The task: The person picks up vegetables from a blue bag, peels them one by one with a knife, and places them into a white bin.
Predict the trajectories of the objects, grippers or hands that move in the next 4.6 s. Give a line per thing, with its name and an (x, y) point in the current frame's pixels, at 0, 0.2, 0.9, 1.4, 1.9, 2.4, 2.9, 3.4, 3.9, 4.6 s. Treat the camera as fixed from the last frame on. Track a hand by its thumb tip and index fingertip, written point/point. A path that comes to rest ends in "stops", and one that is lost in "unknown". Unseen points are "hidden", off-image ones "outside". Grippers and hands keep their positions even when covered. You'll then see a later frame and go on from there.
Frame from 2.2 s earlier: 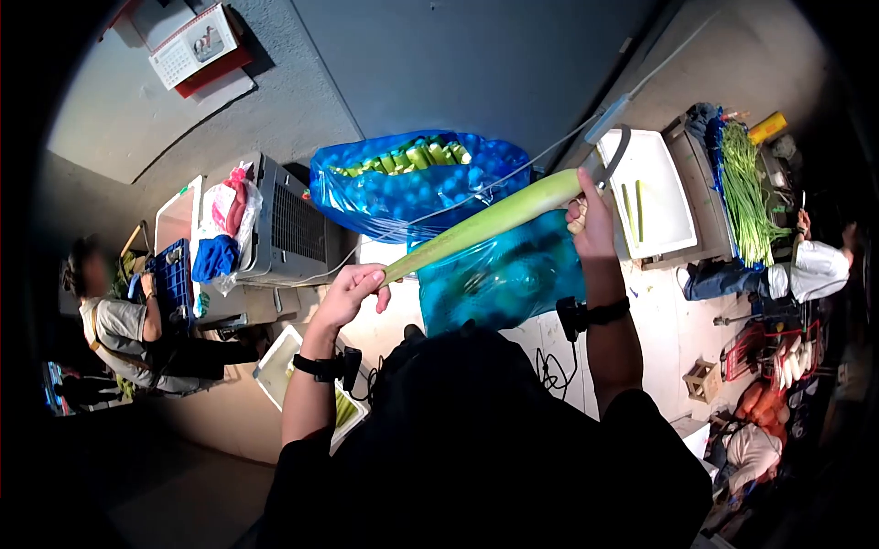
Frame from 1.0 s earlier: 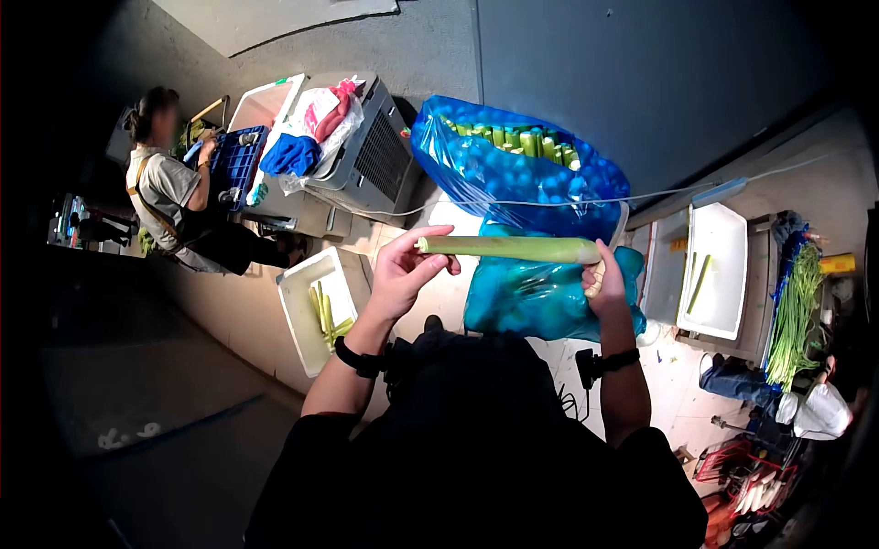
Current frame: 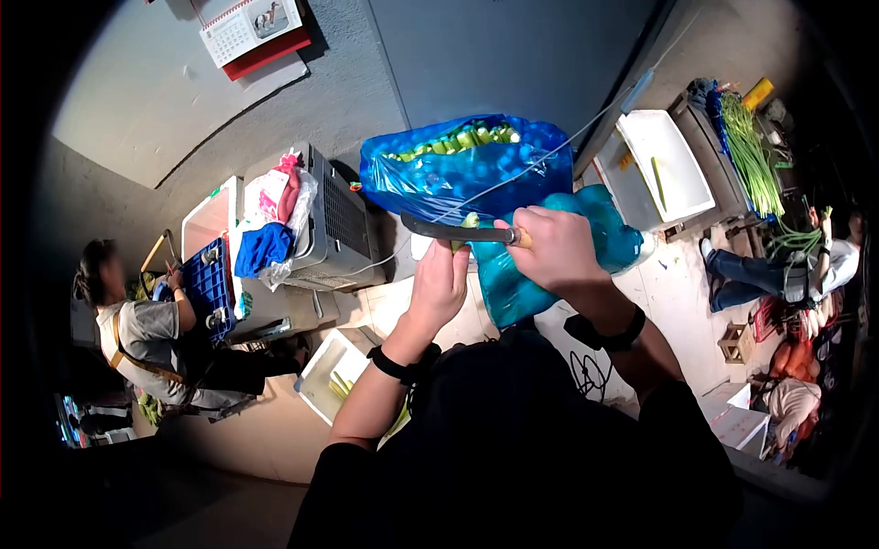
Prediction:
slender pale green vegetable stalk: (463, 236) (540, 216) (604, 179) (375, 365) (320, 435) (320, 435) (320, 435) (320, 435) hidden hidden
curved knife with wooden handle: (481, 233) (525, 220) (602, 165) (560, 242) (473, 290) (451, 299) (491, 283) (587, 240) (582, 242) (559, 277)
left hand: (465, 250)/(462, 225) (508, 240)/(507, 213) (555, 215)/(552, 203) (366, 379)/(362, 377) (342, 458)/(342, 459) (387, 442)/(393, 440) (421, 424)/(429, 424) (429, 333)/(432, 336) (430, 234)/(431, 237) (464, 142)/(459, 129)
right hand: (502, 229)/(526, 235) (548, 218)/(567, 225) (615, 180)/(625, 187) (547, 247)/(565, 250) (460, 300)/(482, 297) (442, 310)/(454, 305) (483, 298)/(496, 291) (578, 248)/(590, 246) (571, 242)/(581, 248) (545, 272)/(554, 283)

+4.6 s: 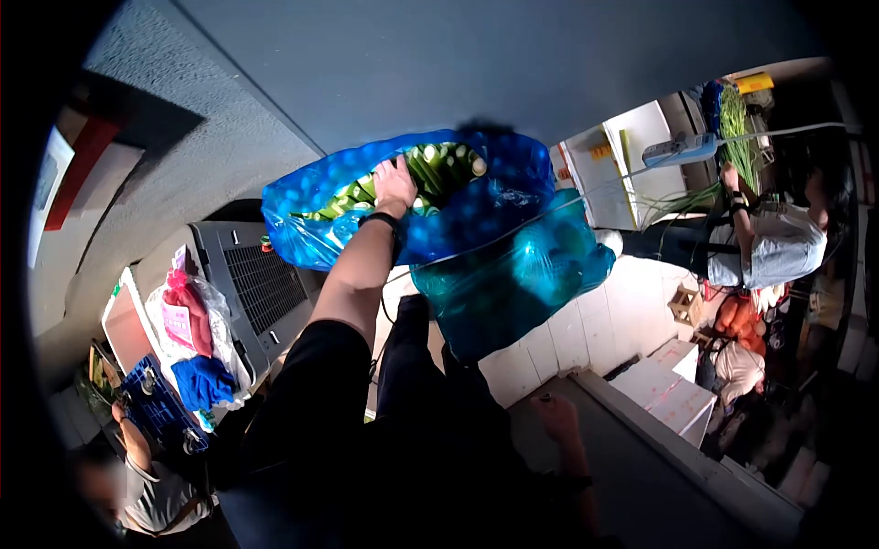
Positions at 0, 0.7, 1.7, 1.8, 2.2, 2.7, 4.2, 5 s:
curved knife with wooden handle: (547, 399) (557, 393) (568, 402) (564, 394) (564, 408) (600, 420) (585, 289) (552, 257)
thick green vegetable stalk: hidden (427, 171) (524, 429) (518, 431) (495, 438) (438, 459) (493, 426) (426, 422)
long green outer husk: hidden hidden hidden hidden hidden (475, 202) (642, 133) (642, 133)
left hand: (407, 180)/(397, 157) (428, 180)/(426, 165) (439, 456)/(414, 428) (441, 457)/(412, 428) (512, 457)/(503, 431) (441, 474)/(440, 444) (504, 436)/(494, 416) (435, 432)/(424, 420)
right hand: (534, 400)/(540, 400) (547, 394)/(554, 393) (551, 428)/(543, 399) (547, 428)/(540, 401) (525, 447)/(514, 425) (540, 453)/(535, 428) (586, 304)/(588, 300) (537, 269)/(550, 267)

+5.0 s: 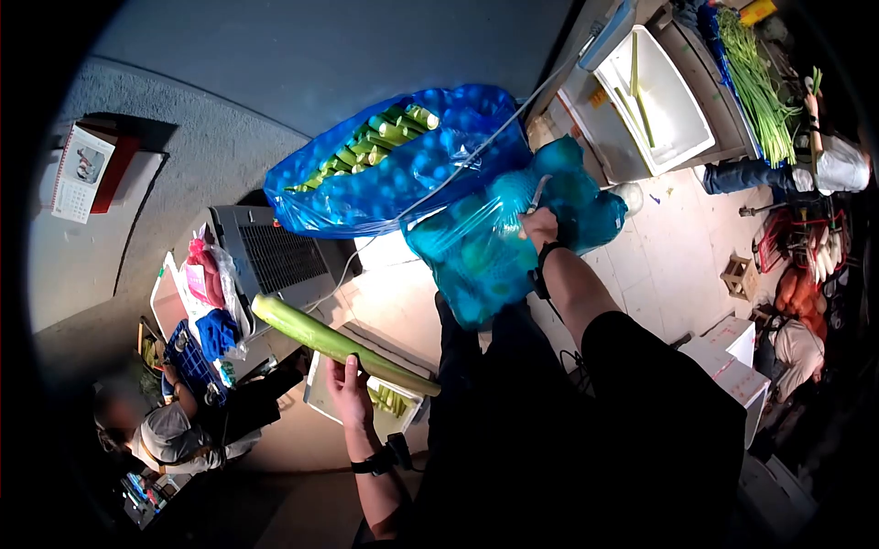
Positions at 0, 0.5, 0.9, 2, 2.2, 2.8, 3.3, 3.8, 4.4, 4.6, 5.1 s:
curved knife with wooden handle: (534, 203) (527, 209) (526, 202) (435, 146) (447, 142) (443, 132) stops
thick green vegetable stalk: (343, 346) (345, 338) (344, 338) (320, 361) (316, 361) (312, 286) (297, 275) (334, 285) (424, 294) (426, 313) (439, 322)
left hand: (349, 357)/(344, 346) (352, 350)/(347, 338) (354, 350)/(347, 336) (336, 372)/(327, 359) (333, 374)/(322, 360) (333, 314)/(326, 285) (321, 319)/(310, 279) (380, 352)/(390, 330) (498, 352)/(490, 335) (489, 356)/(480, 341) (500, 362)/(493, 343)
right hand: (519, 217)/(537, 215) (519, 213)/(535, 217) (515, 213)/(530, 217) (430, 138)/(438, 145) (440, 137)/(448, 141) (582, 429)/(777, 407) (380, 362)/(374, 333) (425, 368)/(414, 366) (502, 366)/(508, 353) (506, 388)/(526, 363) (524, 381)/(535, 369)

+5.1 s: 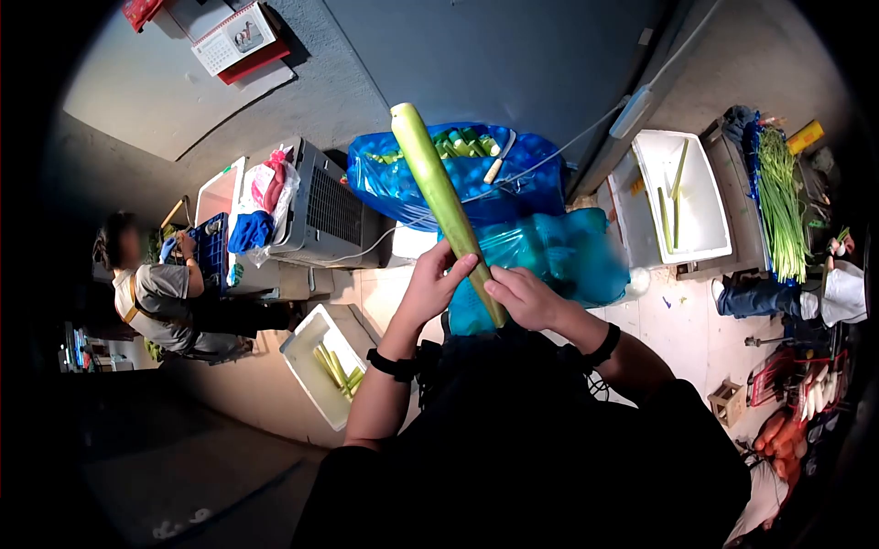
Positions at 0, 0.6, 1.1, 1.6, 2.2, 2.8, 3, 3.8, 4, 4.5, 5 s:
thick green vegetable stalk: (448, 213) (451, 198) (436, 200) (459, 206) (457, 208) (470, 188) (458, 186) (435, 187) (433, 184) (434, 184) (403, 185)
green outer husk with dark spot: hidden hidden hidden hidden hidden hidden (487, 207) (475, 193) (474, 189) (471, 175) (449, 175)
left hand: (475, 257)/(475, 250) (478, 255)/(481, 246) (473, 270)/(476, 257) (481, 277)/(484, 267) (479, 276)/(482, 272) (507, 265)/(501, 243) (499, 264)/(494, 239) (475, 265)/(473, 243) (473, 263)/(471, 241) (460, 263)/(459, 243) (415, 262)/(416, 246)
right hand: (486, 285)/(498, 291) (491, 280)/(498, 286) (487, 295)/(502, 293) (490, 306)/(497, 302) (495, 303)/(500, 299) (507, 278)/(519, 275) (506, 275)/(521, 271) (510, 265)/(524, 263) (511, 264)/(523, 261) (511, 260)/(522, 261) (483, 259)/(497, 259)

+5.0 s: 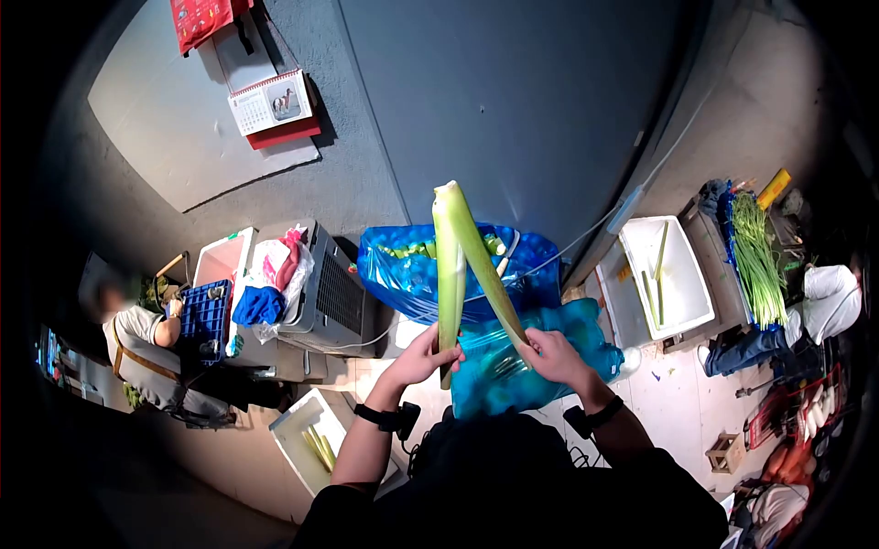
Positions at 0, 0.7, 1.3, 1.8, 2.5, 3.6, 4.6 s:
thick green vegetable stalk: (449, 281) (484, 314) (511, 361) (558, 335) (575, 320) (533, 305) (578, 322)
green outer husk with dark spot: (489, 274) (496, 329) (501, 385) (583, 359) (639, 330) (672, 300) (722, 283)
left hand: (460, 351)/(459, 337) (429, 355)/(437, 348) (467, 389)/(476, 380) (530, 353)/(521, 358) (560, 342)/(547, 347) (528, 319)/(516, 299) (555, 348)/(544, 327)
right hand: (520, 347)/(530, 347) (482, 358)/(494, 332) (498, 374)/(511, 349) (556, 352)/(561, 336) (598, 334)/(595, 325) (638, 312)/(642, 297) (633, 309)/(628, 307)

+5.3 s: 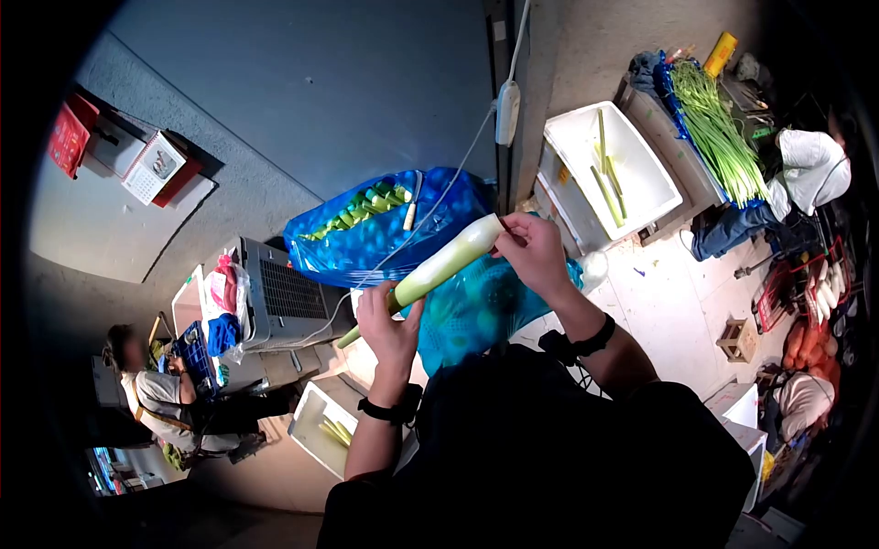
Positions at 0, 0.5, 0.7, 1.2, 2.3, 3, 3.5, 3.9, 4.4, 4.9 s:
thick green vegetable stalk: (426, 277) (425, 282) (418, 277) (422, 284) (431, 280) (426, 290) (435, 282) (440, 281) (431, 295) (352, 308)
left hand: (420, 294)/(396, 286) (423, 302)/(400, 287) (420, 305)/(401, 285) (425, 306)/(400, 291) (424, 323)/(432, 311) (423, 315)/(401, 300) (433, 318)/(422, 298) (434, 318)/(422, 297) (426, 323)/(412, 308) (352, 337)/(344, 329)
right hand: (494, 236)/(493, 229) (498, 235)/(497, 235) (512, 230)/(506, 230) (479, 231)/(483, 230) (566, 189)/(569, 192) (482, 246)/(480, 250) (482, 246)/(483, 241) (485, 248)/(489, 248) (494, 251)/(496, 256) (457, 254)/(456, 252)

